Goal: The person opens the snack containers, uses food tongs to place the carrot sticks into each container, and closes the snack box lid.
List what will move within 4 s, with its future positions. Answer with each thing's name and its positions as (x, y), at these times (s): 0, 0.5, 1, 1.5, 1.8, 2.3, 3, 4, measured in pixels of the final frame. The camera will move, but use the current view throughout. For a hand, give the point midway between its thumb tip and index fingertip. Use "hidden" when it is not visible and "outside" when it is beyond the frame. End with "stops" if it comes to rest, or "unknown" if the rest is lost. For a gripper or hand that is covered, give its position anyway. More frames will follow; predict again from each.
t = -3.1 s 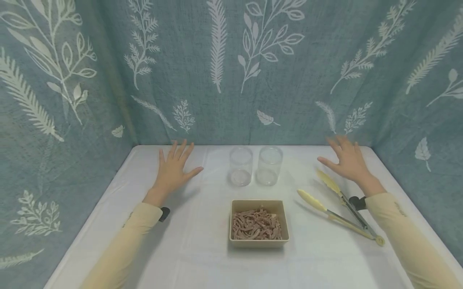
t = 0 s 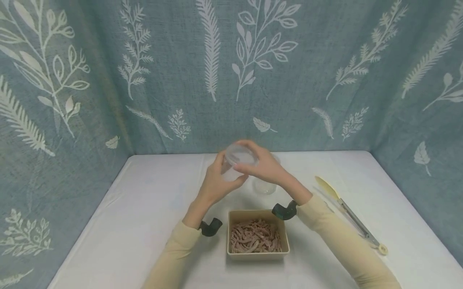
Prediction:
clear plastic jar: (234, 167) (236, 182) (237, 186) (237, 187) (234, 172) (238, 171) (240, 178) (235, 190)
clear round jar lid: (240, 155) (241, 165) (241, 168) (240, 169) (243, 163) (247, 164) (249, 172) (253, 167)
left hand: (231, 161) (230, 171) (231, 174) (230, 175) (230, 170) (233, 169) (236, 178) (230, 180)
right hand: (225, 154) (229, 163) (237, 167) (240, 165) (242, 162) (237, 164) (239, 170) (246, 165)

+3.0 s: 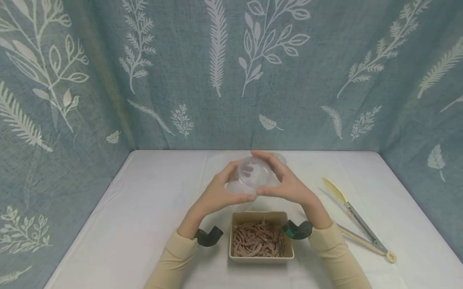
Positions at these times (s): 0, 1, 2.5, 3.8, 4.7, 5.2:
clear plastic jar: (246, 178) (241, 191) (206, 174) (200, 173) stops
clear round jar lid: (255, 173) (260, 167) (234, 173) (225, 168) (230, 183) (231, 187)
left hand: (241, 178) (235, 181) (198, 161) (188, 161) (193, 164) (193, 165)
right hand: (245, 170) (252, 165) (225, 168) (217, 164) (221, 175) (220, 181)

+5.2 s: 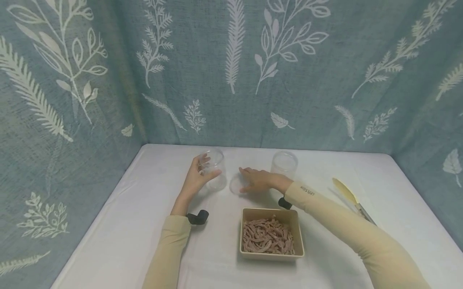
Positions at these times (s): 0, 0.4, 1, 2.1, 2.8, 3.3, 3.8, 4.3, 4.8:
clear plastic jar: (284, 170) (284, 170) (284, 170) (284, 170) (284, 170) (284, 170) (284, 170) (281, 176) (277, 177)
left hand: (204, 161) (205, 162) (206, 162) (209, 153) (236, 158) (252, 166) (263, 168) (266, 168) (268, 165)
right hand: (231, 178) (231, 181) (231, 180) (232, 172) (253, 163) (269, 157) stops

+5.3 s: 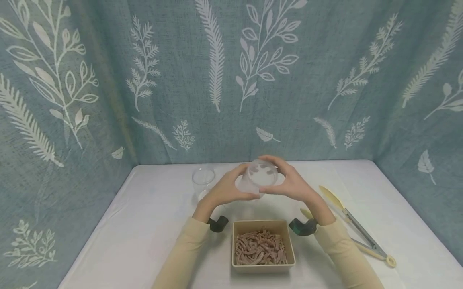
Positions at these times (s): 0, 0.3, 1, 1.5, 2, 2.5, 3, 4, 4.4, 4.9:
clear plastic jar: (254, 181) (253, 193) (267, 242) (258, 202) (252, 180) (254, 185) (262, 214) (244, 195) (234, 191) (227, 189)
clear round jar lid: (262, 173) (260, 183) (273, 214) (261, 183) (260, 170) (264, 174) (267, 193) (272, 171) (276, 168) (273, 181)
left hand: (248, 179) (247, 190) (256, 224) (250, 194) (246, 180) (250, 185) (253, 203) (237, 189) (226, 186) (218, 184)
right hand: (251, 172) (248, 184) (262, 206) (267, 177) (257, 170) (255, 173) (263, 185) (268, 168) (271, 166) (265, 177)

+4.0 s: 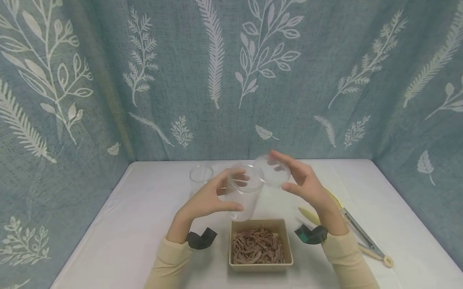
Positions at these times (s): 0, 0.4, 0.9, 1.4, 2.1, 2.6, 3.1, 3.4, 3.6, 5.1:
clear plastic jar: (243, 194) (232, 190) (225, 188) (224, 188) (225, 190) stops
clear round jar lid: (272, 170) (275, 167) (272, 179) (273, 188) (277, 195) (278, 197) stops
left hand: (236, 188) (225, 184) (217, 182) (215, 183) (217, 184) (216, 184) (218, 185) stops
right hand: (268, 167) (271, 165) (264, 175) (261, 181) (267, 187) (270, 192) (272, 192) (274, 186) (276, 185) (323, 215)

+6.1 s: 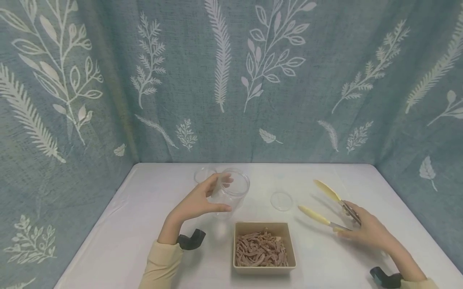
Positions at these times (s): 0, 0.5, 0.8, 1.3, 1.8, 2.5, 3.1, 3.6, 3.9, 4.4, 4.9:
clear plastic jar: (230, 193) (232, 194) (232, 194) (230, 193) (226, 200) (224, 201) (226, 203) stops
yellow-tipped metal tongs: (342, 219) (334, 200) (325, 196) (317, 200) (321, 213) (317, 227) (311, 229) (311, 231) (310, 231) (306, 230) (305, 229)
left hand: (223, 190) (224, 191) (225, 192) (224, 193) (220, 198) (217, 200) (220, 201) stops
right hand: (327, 215) (319, 196) (309, 191) (302, 198) (306, 211) (301, 225) (298, 229) stops

